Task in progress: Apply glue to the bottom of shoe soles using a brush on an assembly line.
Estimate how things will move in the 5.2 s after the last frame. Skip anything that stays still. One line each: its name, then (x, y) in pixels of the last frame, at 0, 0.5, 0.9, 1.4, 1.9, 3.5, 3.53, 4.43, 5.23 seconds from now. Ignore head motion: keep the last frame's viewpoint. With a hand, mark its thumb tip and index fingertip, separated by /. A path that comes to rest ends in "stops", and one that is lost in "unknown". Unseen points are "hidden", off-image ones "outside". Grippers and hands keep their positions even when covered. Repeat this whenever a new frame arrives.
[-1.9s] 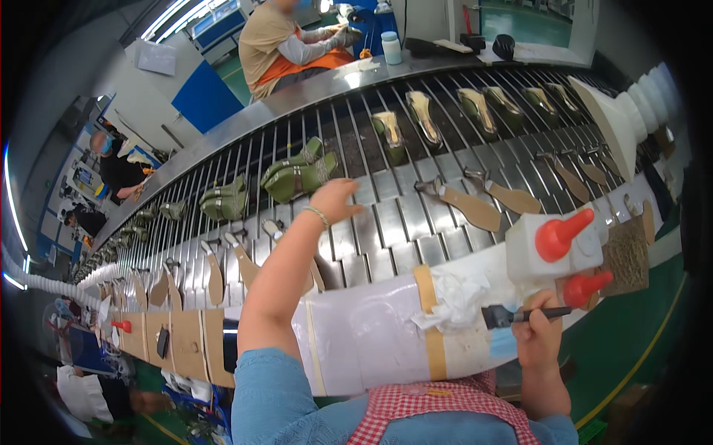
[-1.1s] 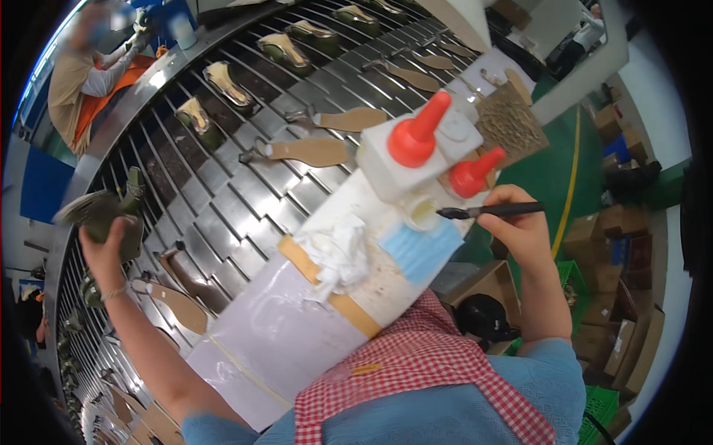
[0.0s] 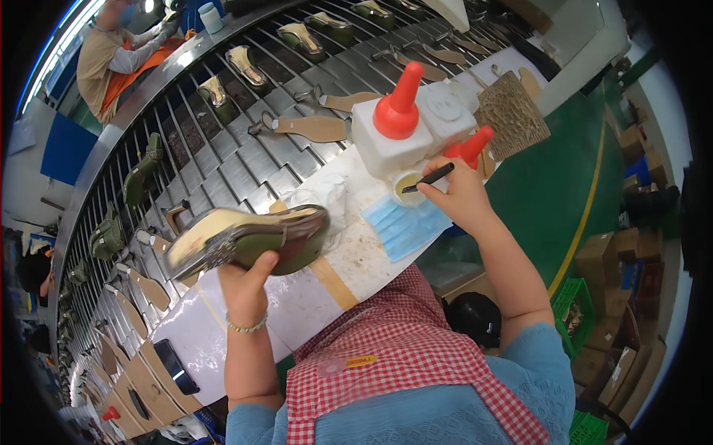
black glue brush: (429, 178) (426, 180) (447, 182) (444, 175) (399, 301) (373, 280) (377, 286) (394, 325) (428, 184)
shoe upper on green last: (251, 241) (246, 269) (274, 279) (299, 293) (332, 291) (315, 305) (317, 306) (329, 304) (299, 298)
left hand: (274, 253)/(250, 224) (285, 273)/(247, 242) (318, 278)/(279, 241) (310, 281)/(283, 260) (337, 285)/(311, 270) (301, 337)/(330, 277) (301, 342)/(335, 281) (313, 325)/(351, 283) unknown
right hand: (424, 188)/(430, 174) (423, 191)/(428, 178) (444, 177)/(444, 173) (467, 169)/(454, 185) (387, 317)/(384, 296) (372, 283)/(370, 268) (367, 293)/(367, 277) (375, 336)/(377, 320) (426, 192)/(429, 178)

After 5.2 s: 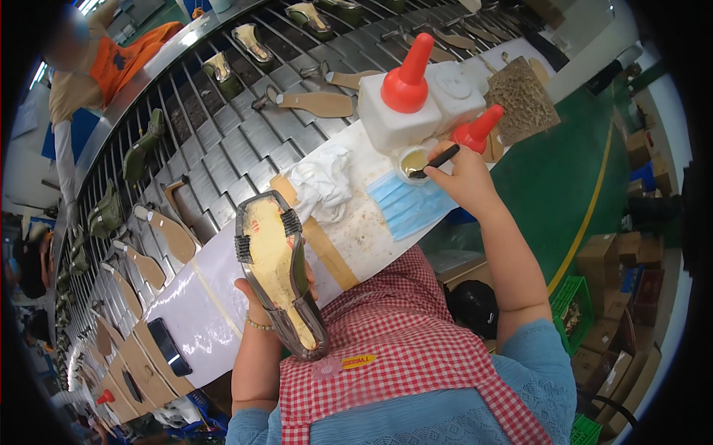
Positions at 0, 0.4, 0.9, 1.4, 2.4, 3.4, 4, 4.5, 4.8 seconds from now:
black glue brush: (436, 162) (452, 166) (480, 152) (401, 307) (402, 321) (374, 253) (349, 268) (352, 253) (348, 275)
shoe upper on green last: (298, 274) (281, 271) (314, 261) (339, 269) (344, 275) (287, 306) (306, 311) stops
right hand: (432, 171)/(436, 157) (459, 156)/(453, 162) (504, 154)/(489, 150) (386, 331)/(383, 314) (379, 331)/(385, 317) (364, 263)/(364, 245) (336, 277)/(336, 267) (335, 261)/(338, 251) (334, 283)/(337, 274)

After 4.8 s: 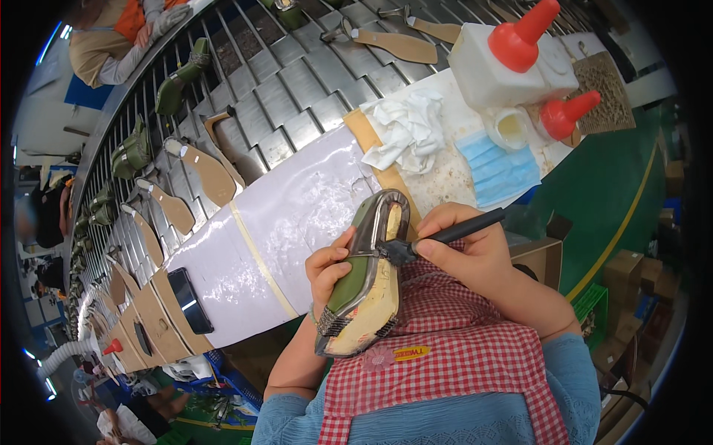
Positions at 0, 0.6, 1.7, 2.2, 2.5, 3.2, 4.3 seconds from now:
black glue brush: (441, 237) (484, 198) (498, 127) (487, 115) (485, 115) (553, 124) (543, 140)
shoe upper on green last: (365, 275) (324, 253) (221, 29) (237, 32) stops
shoe upper on green last: (182, 78) (182, 78) (182, 78) (182, 78) (182, 78) (149, 118) (328, 227)
left hand: (377, 270)/(346, 263) (351, 267)/(311, 226) (200, 26)/(209, 17) (173, 37)/(183, 49) (197, 77)/(190, 63) (116, 147)/(122, 123) (377, 232)/(318, 175)
right hand: (422, 245)/(427, 234) (480, 198)/(475, 187) (498, 127)/(494, 124) (482, 115)/(481, 114) (483, 117)/(481, 114) (543, 131)/(550, 118) (547, 133)/(541, 131)

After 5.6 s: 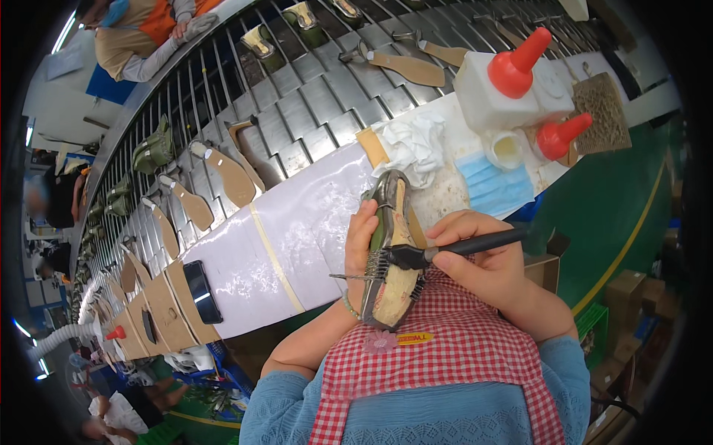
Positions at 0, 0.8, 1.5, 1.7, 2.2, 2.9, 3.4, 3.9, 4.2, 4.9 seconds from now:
black glue brush: (455, 248) (457, 274) (494, 219) (470, 218) (447, 288) (471, 259) (488, 246) (528, 149) (532, 151) (549, 149)
shoe upper on green last: (392, 251) (391, 253) (328, 230) (350, 249) (385, 268) (401, 273) (411, 271) (360, 246) (348, 244) (366, 235)
left hand: (415, 253)/(375, 217) (414, 252)/(377, 218) (326, 254)/(331, 194) (344, 280)/(363, 214) (390, 303)/(406, 251) (398, 308)/(417, 258) (403, 311)/(425, 253) (332, 260)/(353, 216) (294, 247)/(343, 221) (316, 225)/(369, 212)
right hand: (438, 261)/(439, 243) (435, 286)/(441, 271) (499, 222)/(494, 200) (482, 217)/(470, 194) (423, 291)/(435, 275) (447, 272)/(456, 253) (464, 258)/(472, 240) (521, 156)/(528, 144) (523, 155)/(528, 146) (568, 153)/(557, 147)

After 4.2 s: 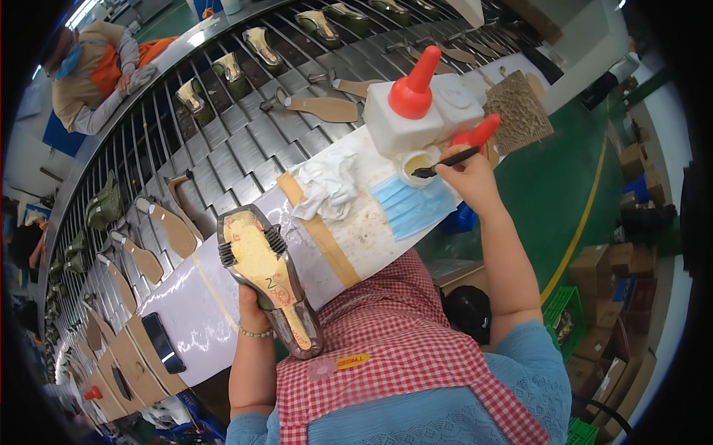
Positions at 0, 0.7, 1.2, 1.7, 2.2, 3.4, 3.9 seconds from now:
black glue brush: (447, 162) (466, 157) (401, 302) (396, 298) (401, 325) (350, 263) (337, 263)
shoe upper on green last: (269, 278) (289, 269) (319, 268) (322, 273) (323, 275) (290, 309) hidden
left hand: (230, 288)/(274, 260) (246, 266)/(296, 248) (301, 261)/(320, 238) (309, 272)/(322, 244) (308, 273)/(324, 248) (327, 317)/(270, 286) unknown
right hand: (438, 169)/(442, 159) (486, 155)/(473, 153) (384, 323)/(382, 306) (376, 316)/(376, 299) (380, 338)/(381, 321) (339, 271)/(337, 259) (324, 273)/(323, 265)

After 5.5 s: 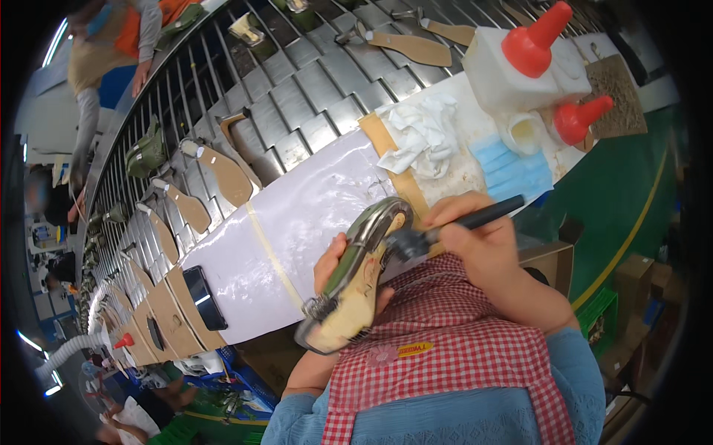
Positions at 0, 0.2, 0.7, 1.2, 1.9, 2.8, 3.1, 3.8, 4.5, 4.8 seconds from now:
black glue brush: (455, 226) (498, 207) (568, 169) (545, 117) (538, 117) (547, 123) stops
shoe upper on green last: (355, 276) (313, 243) (326, 246) (334, 261) (353, 257) (415, 272) (379, 261) (381, 297) (331, 250) (332, 248)
left hand: (388, 290)/(346, 252) (310, 274)/(300, 212) (280, 263)/(326, 204) (276, 267)/(338, 218) (303, 252)/(361, 219) (428, 317)/(428, 258) (351, 276)/(396, 225) (318, 276)/(424, 273) (346, 246)/(316, 206) (324, 234)/(312, 206)
right hand: (432, 245)/(433, 229) (493, 211)/(492, 192) (571, 165)/(575, 150) (544, 122)/(553, 112) (536, 115)/(546, 118) (471, 172)/(412, 193) (450, 227)/(427, 232) (404, 239)/(386, 235) (548, 123)/(556, 120) (536, 118)/(540, 113)

